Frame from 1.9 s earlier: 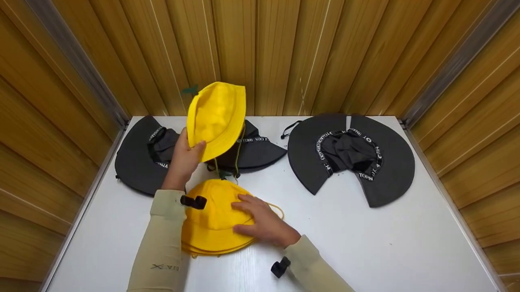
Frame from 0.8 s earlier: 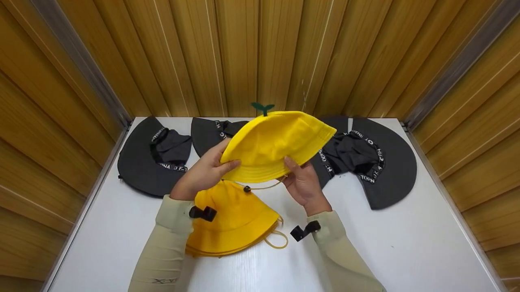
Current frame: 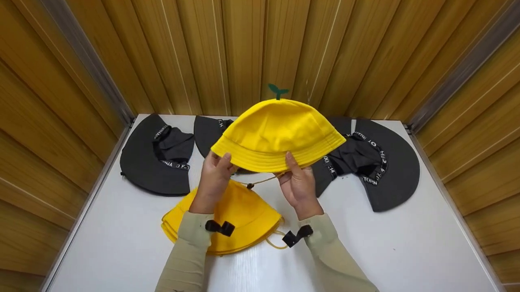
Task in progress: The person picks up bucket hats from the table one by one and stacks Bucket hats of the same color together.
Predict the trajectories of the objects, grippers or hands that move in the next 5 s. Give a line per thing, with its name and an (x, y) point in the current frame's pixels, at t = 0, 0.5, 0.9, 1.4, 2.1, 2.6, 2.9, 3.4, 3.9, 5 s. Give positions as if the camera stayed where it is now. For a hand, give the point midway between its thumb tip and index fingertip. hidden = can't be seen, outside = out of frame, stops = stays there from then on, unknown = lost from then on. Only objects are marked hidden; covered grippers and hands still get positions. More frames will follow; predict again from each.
yellow bucket hat with green sprout: (279, 135) (271, 136) (264, 132) (261, 130) (236, 160) (229, 184) (222, 195) (221, 206) (222, 209) (224, 211)
left hand: (234, 146) (240, 143) (232, 139) (225, 134) (205, 160) (191, 181) (185, 190) (184, 200) (184, 207) (243, 212)
right hand: (292, 151) (286, 154) (301, 143) (307, 139) (280, 172) (274, 190) (270, 198) (270, 204) (269, 207) (292, 184)

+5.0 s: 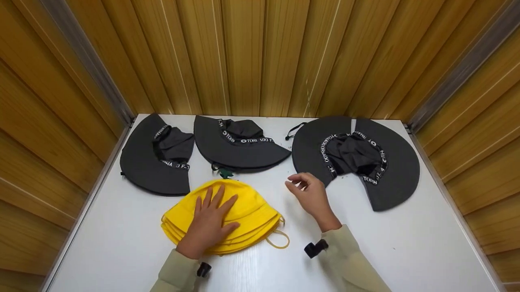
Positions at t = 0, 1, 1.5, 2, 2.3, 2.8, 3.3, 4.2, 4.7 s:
dark gray bucket hat with lettered band: (387, 163) (387, 163) (387, 163) (387, 162) (384, 161) (383, 161) (382, 156) (371, 143) (326, 176)
right hand: (291, 184) (386, 168) (410, 180) (416, 179) (415, 181) (408, 178) (405, 168) (403, 165) (374, 192)

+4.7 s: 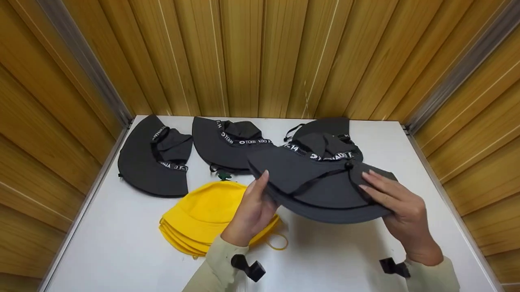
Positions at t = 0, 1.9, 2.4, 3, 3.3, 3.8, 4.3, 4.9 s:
dark gray bucket hat with lettered band: (323, 178) (340, 191) (346, 212) (346, 219) (344, 221) stops
left hand: (279, 171) (297, 192) (308, 217) (308, 225) (308, 228) (302, 236) (327, 232) (331, 230)

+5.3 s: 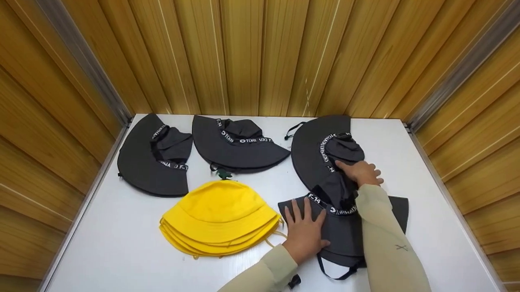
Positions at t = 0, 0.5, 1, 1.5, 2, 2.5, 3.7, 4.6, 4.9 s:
dark gray bucket hat with lettered band: (321, 150) (321, 150) (321, 148) (323, 146) (332, 140) (338, 144) (336, 181) (330, 168) (344, 166)
right hand: (354, 167) (347, 169) (349, 164) (356, 148) (361, 139) (372, 142) (376, 177) (374, 184) (393, 177)

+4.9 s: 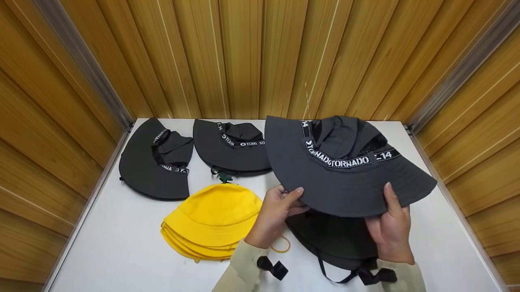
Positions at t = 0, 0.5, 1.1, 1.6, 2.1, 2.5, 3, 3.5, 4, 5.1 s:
dark gray bucket hat with lettered band: (341, 168) (354, 172) (350, 181) (354, 200) (353, 218) (348, 222) (345, 222) (346, 217) stops
left hand: (306, 189) (278, 166) (291, 177) (306, 198) (309, 219) (308, 229) (308, 239) (295, 222) (248, 159) (209, 150)
right hand: (393, 179) (409, 181) (405, 182) (409, 195) (410, 213) (410, 221) (402, 214) (332, 234) (329, 229) unknown

